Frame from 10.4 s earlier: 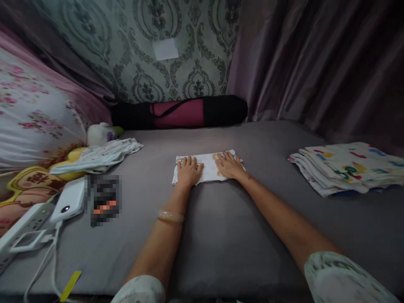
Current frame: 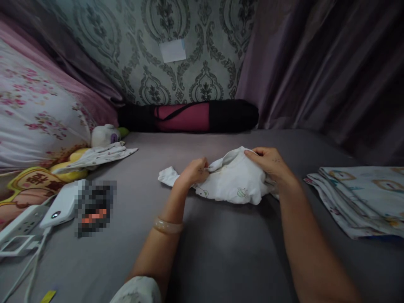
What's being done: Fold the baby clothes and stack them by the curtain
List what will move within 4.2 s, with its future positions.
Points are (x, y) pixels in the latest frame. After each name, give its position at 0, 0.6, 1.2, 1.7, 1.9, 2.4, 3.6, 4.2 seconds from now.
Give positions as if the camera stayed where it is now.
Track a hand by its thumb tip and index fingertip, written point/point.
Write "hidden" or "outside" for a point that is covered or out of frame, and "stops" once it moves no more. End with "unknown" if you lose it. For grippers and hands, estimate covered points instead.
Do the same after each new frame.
white long-sleeved baby shirt with bear print: (232, 178) (226, 176) (218, 177) (205, 196) (205, 226) (227, 157) (215, 195) (223, 146)
left hand: (206, 172)/(208, 170) (206, 158)/(204, 154) (191, 149)/(190, 154) (140, 116)/(145, 121) (148, 134)/(146, 137) (162, 90)/(159, 90) (161, 110)/(165, 117) (169, 91)/(172, 98)
right hand: (244, 152)/(245, 157) (244, 153)/(245, 159) (245, 159)/(247, 161) (294, 127)/(280, 127) (289, 133)/(284, 130) (304, 85)/(293, 91) (284, 106)/(275, 118) (292, 80)/(279, 89)

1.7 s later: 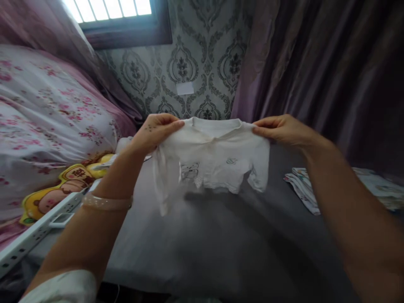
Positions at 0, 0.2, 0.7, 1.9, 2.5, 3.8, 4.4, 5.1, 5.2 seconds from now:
white long-sleeved baby shirt with bear print: (213, 155) (213, 171) (222, 139) (217, 158) (221, 139) (209, 195) (209, 190) stops
left hand: (185, 123)/(183, 127) (186, 132)/(182, 134) (192, 113)/(189, 113) (191, 122)/(190, 126) (193, 114)/(193, 117) (191, 163)/(189, 165) (195, 159)/(192, 162) (196, 159)/(195, 159) (196, 158)/(194, 158)
right hand: (251, 129)/(249, 131) (249, 132)/(250, 133) (254, 113)/(252, 115) (247, 121)/(246, 127) (253, 110)/(250, 114) (224, 164)/(226, 166) (219, 159)/(220, 162) (218, 159)/(218, 159) (218, 158)/(219, 158)

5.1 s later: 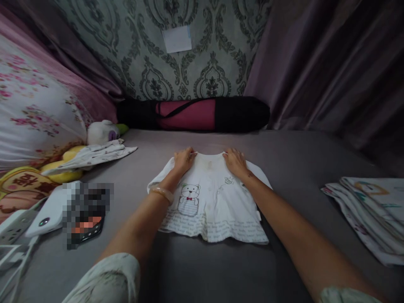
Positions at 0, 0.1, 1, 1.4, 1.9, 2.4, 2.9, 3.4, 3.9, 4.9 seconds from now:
white long-sleeved baby shirt with bear print: (210, 194) (211, 195) (211, 191) (207, 190) stops
left hand: (195, 154)/(194, 153) (195, 153)/(192, 153) (205, 160)/(201, 155) (239, 166)/(242, 163) (243, 166)/(242, 161) (242, 167)/(243, 164) (239, 167)/(243, 164) (248, 173)/(244, 162) (238, 168)/(241, 163) (246, 178)/(244, 162)
right hand: (225, 154)/(225, 154) (225, 153)/(226, 152) (263, 177)/(268, 174) (267, 197)/(273, 199) (298, 186)/(288, 184) (301, 183)/(306, 196) (311, 187)/(311, 185) (312, 192)/(307, 188) (313, 173)/(308, 174) (244, 172)/(245, 163)

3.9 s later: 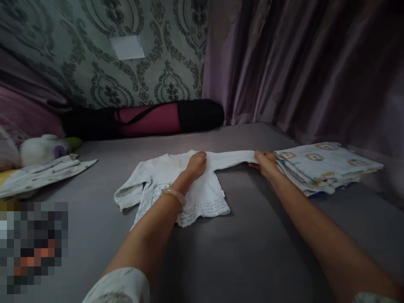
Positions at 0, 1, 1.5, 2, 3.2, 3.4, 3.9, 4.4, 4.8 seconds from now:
white long-sleeved baby shirt with bear print: (178, 184) (178, 184) (178, 184) (184, 185) stops
left hand: (205, 160)/(207, 155) (212, 167)/(210, 154) (220, 169)/(209, 154) (137, 162)/(138, 164) (71, 192)/(79, 190) (88, 189)/(85, 197) (89, 195)/(89, 194) (103, 180)/(96, 186) (96, 175)/(89, 176)
right hand: (256, 152)/(254, 153) (208, 161)/(210, 155) (240, 164)/(244, 157) (223, 154)/(225, 152) (147, 170)/(153, 158) stops

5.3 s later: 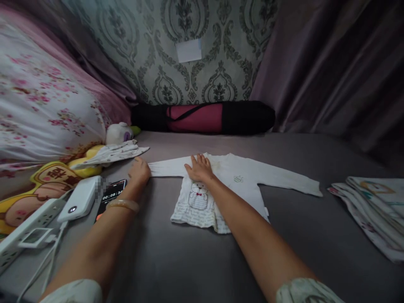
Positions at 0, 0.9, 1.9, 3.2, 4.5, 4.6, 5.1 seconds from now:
left hand: (147, 160)/(144, 158) (204, 171)/(202, 160) (217, 212)/(213, 216) (188, 212)/(176, 222) (226, 221)/(233, 211) (226, 222)/(232, 210) (225, 222)/(227, 206)
right hand: (186, 163)/(192, 155) (230, 166)/(231, 157) (239, 196)/(239, 199) (262, 220)/(272, 231) (229, 200)/(223, 186) (227, 190)/(224, 178) (225, 186)/(223, 173)

